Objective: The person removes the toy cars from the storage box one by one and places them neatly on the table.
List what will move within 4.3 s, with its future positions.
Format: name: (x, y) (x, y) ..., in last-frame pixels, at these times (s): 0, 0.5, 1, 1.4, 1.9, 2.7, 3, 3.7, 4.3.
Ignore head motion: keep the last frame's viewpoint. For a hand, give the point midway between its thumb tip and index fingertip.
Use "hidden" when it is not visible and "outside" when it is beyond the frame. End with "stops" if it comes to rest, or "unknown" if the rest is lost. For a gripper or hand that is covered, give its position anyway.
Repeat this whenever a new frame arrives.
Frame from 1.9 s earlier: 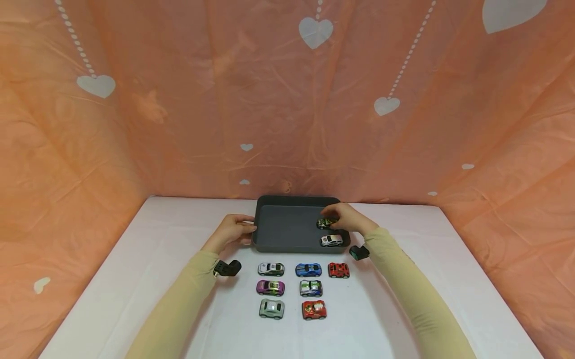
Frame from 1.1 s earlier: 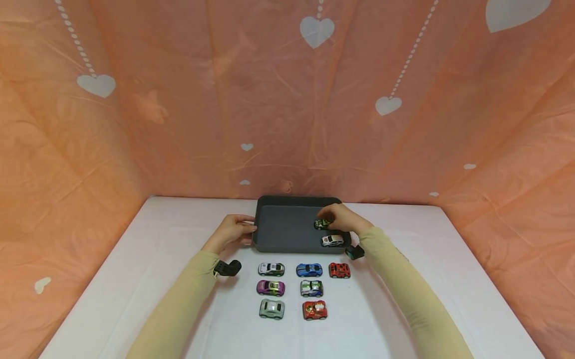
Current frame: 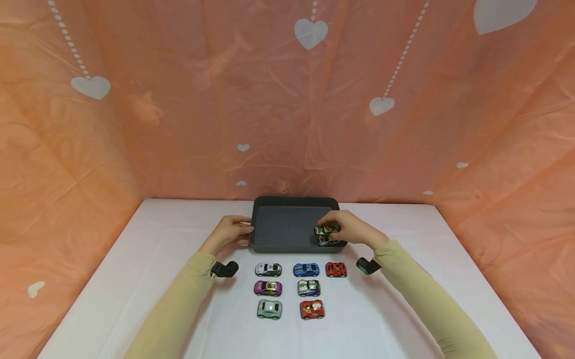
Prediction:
green camouflage toy car: (326, 229) (338, 250) (342, 270) (339, 283) (339, 287) stops
right hand: (320, 231) (332, 252) (336, 272) (335, 284) (335, 288) (337, 286) (335, 268) (326, 233) (323, 229)

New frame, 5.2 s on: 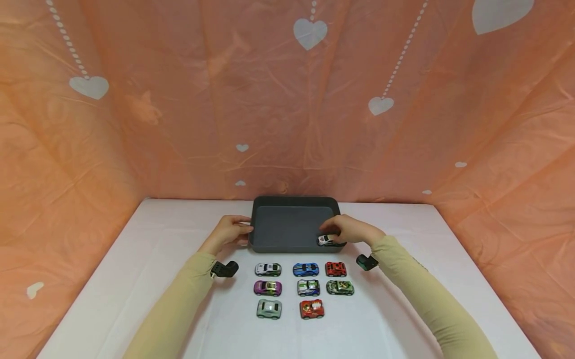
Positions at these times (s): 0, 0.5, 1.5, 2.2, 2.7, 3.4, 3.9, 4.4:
white toy car: (328, 239) (328, 240) (324, 239) (324, 234) (329, 234) (345, 264) (348, 286) (347, 299)
right hand: (322, 236) (322, 238) (319, 239) (318, 235) (323, 235) (339, 264) (343, 287) (342, 301)

